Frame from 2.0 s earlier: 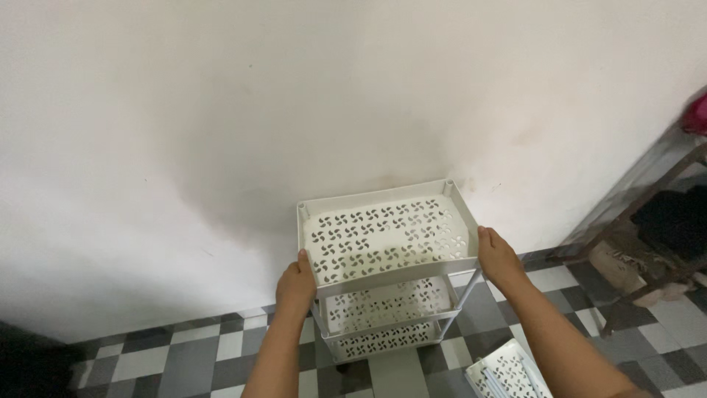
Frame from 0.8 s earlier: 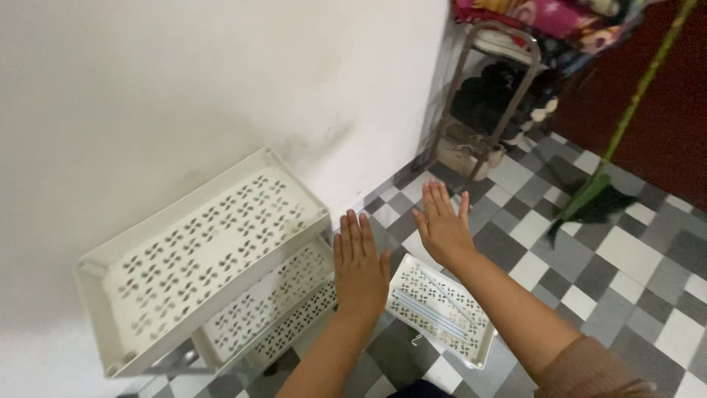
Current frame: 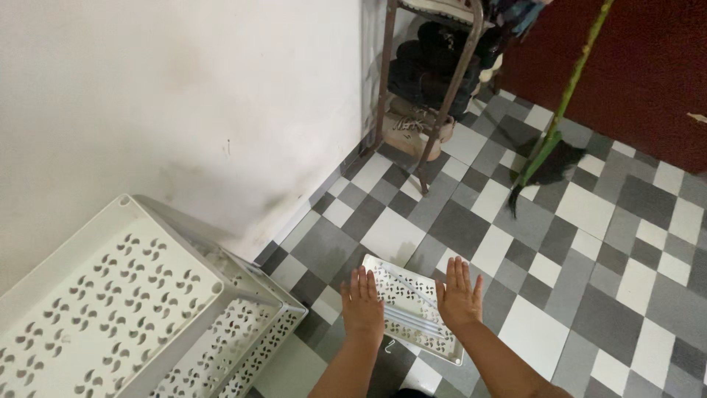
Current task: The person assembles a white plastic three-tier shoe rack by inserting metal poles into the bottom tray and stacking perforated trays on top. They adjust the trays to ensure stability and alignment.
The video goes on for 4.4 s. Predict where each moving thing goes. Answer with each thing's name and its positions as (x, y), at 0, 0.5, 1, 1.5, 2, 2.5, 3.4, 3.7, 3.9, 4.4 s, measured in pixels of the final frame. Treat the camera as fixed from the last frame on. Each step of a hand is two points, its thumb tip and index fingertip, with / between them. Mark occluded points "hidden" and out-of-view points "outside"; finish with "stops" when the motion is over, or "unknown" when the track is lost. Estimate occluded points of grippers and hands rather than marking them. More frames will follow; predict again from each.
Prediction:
gray metal pole: (411, 290) (411, 290) (415, 297) (408, 298) (398, 301) (392, 288) (163, 165) (161, 171) (159, 170) (166, 165)
left hand: (382, 299)/(369, 271) (388, 315)/(376, 291) (396, 350)/(382, 331) (398, 337)/(390, 337) (399, 326)/(393, 327) (395, 286)/(389, 280) (160, 214)/(136, 189) (155, 217)/(128, 189) (154, 214)/(133, 188) (160, 212)/(146, 189)
right hand: (438, 282)/(452, 259) (438, 300)/(448, 283) (435, 328)/(439, 328) (430, 331)/(434, 327) (413, 328)/(411, 330) (410, 327)/(410, 320) (223, 259)/(224, 241) (216, 260)/(220, 245) (214, 257)/(224, 246) (212, 254)/(219, 240)

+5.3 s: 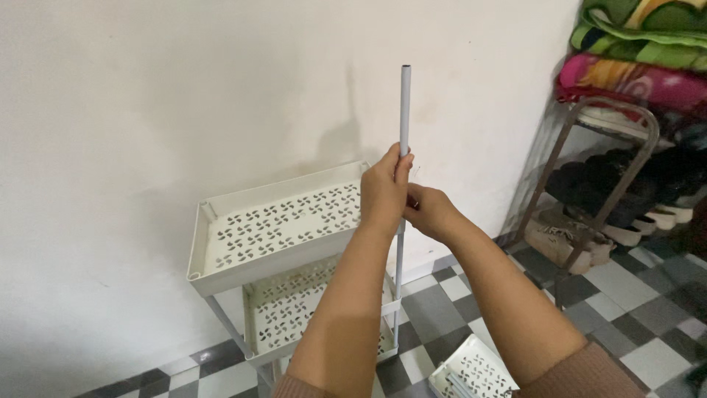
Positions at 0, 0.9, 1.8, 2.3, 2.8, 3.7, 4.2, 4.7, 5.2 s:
white perforated tray: (471, 373) (471, 373) outside outside stops
gray metal pole: hidden outside (484, 394) (491, 371) (493, 354) (377, 301) (185, 275) (96, 185) (140, 182)
left hand: (411, 154)/(406, 148) (478, 395)/(475, 376) outside outside/(450, 365) (443, 361)/(440, 341) (316, 322)/(319, 304) (79, 287)/(78, 274) (23, 145)/(19, 135) (121, 190)/(116, 181)
right hand: (398, 208)/(399, 202) outside outside (525, 397)/(522, 388) (538, 377)/(535, 365) (436, 294)/(434, 280) (271, 272)/(269, 259) (151, 270)/(161, 256) (168, 264)/(182, 256)

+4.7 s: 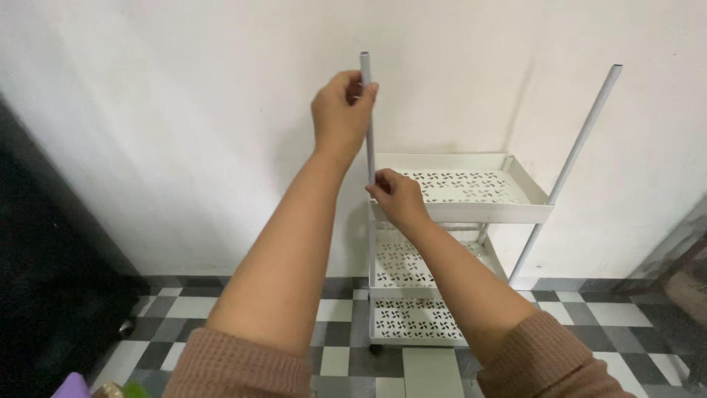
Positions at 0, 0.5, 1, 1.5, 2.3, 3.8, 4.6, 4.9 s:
white three-tier plastic rack: (442, 249) (442, 249) (442, 249) (442, 249) (409, 295) (443, 265) (435, 259) (410, 263)
gray metal pole: (368, 122) (372, 126) (368, 131) (375, 147) (667, 131) stops
left hand: (374, 85)/(365, 80) (378, 129)/(372, 123) (374, 144)/(374, 136) (352, 166)/(363, 170) (375, 260)/(359, 235) (425, 212)/(418, 200) (415, 225)/(408, 210) (486, 292)/(465, 262)
right hand: (370, 188)/(375, 181) (367, 191)/(375, 189) (365, 199)/(375, 199) (364, 216)/(377, 216) (460, 305)/(459, 295) (547, 248)/(550, 232) (547, 223)/(547, 207) (578, 291)/(584, 274)

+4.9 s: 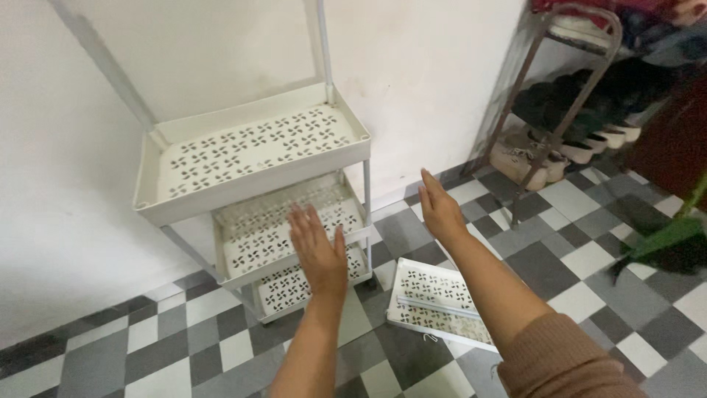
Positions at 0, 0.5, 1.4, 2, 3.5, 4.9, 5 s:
gray metal pole: (436, 305) (436, 305) (440, 308) (450, 289) (430, 141) (358, 29) (366, 27)
left hand: (339, 226)/(307, 205) (420, 304)/(414, 283) (417, 316)/(416, 302) (421, 288)/(421, 280) (374, 153)/(373, 138) (355, 104)/(351, 90) (358, 106)/(355, 91)
right hand: (420, 189)/(423, 169) (472, 301)/(478, 285) (474, 324)/(473, 312) (485, 294)/(484, 283) (507, 149)/(508, 129) (354, 120)/(362, 124) (355, 119)/(362, 125)

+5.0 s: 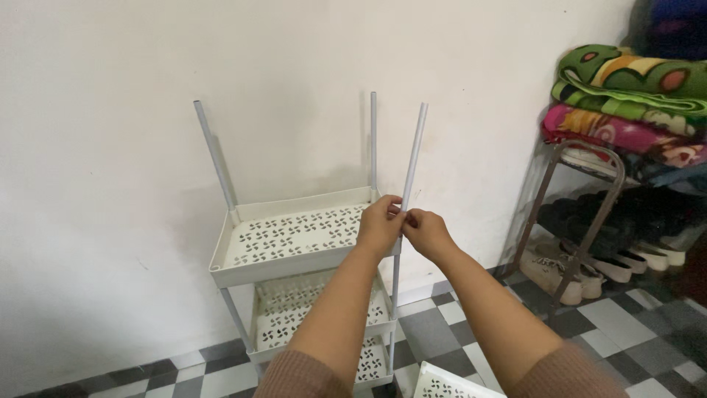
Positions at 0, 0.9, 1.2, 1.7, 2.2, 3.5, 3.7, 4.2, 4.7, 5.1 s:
gray metal pole: (414, 161) (399, 164) (400, 162) (389, 158) stops
gray metal pole: outside outside outside outside outside outside outside (473, 364) (400, 291) (292, 253)
left hand: (403, 215)/(402, 203) (397, 215)/(394, 202) (397, 217)/(395, 200) (451, 361)/(447, 344) outside outside outside/(437, 397) (424, 364)/(425, 357) (349, 302)/(347, 293) (240, 270)/(233, 259)
right hand: (400, 223)/(405, 228) (399, 224)/(404, 226) (402, 225)/(404, 223) (490, 330)/(493, 320) outside outside outside (527, 378)/(523, 367) (458, 296)/(456, 287) (356, 251)/(353, 241)

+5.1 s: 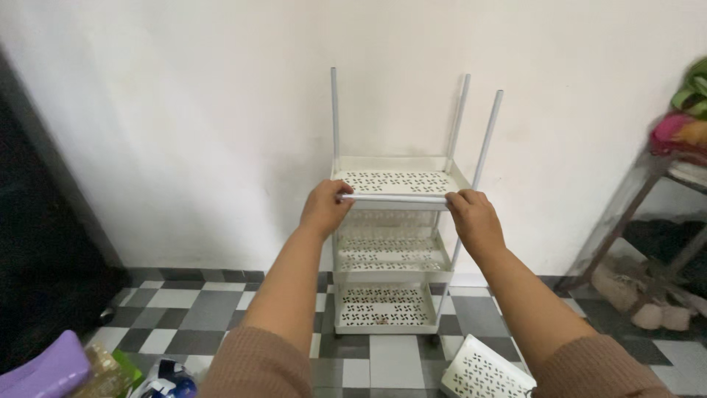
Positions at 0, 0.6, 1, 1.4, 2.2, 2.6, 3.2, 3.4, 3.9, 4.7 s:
gray metal pole: (394, 198) (313, 118) (317, 122) (316, 114) (312, 128) (313, 128) (321, 128) stops
left hand: (352, 202)/(349, 192) (317, 97)/(312, 91) (324, 117)/(320, 108) (329, 146)/(323, 136) (322, 161)/(320, 152) (324, 171)/(322, 170) (324, 187)/(322, 180) (328, 186)/(325, 178) (328, 190)/(327, 185) (323, 200)/(324, 197)
right hand: (448, 206)/(448, 198) (327, 177)/(333, 174) (325, 181)/(330, 178) (326, 182)/(331, 178) (321, 191)/(329, 189) (381, 199)/(385, 194) (466, 177)/(471, 178) (467, 181)/(473, 181) (466, 184)/(468, 189) (472, 200)/(477, 206)

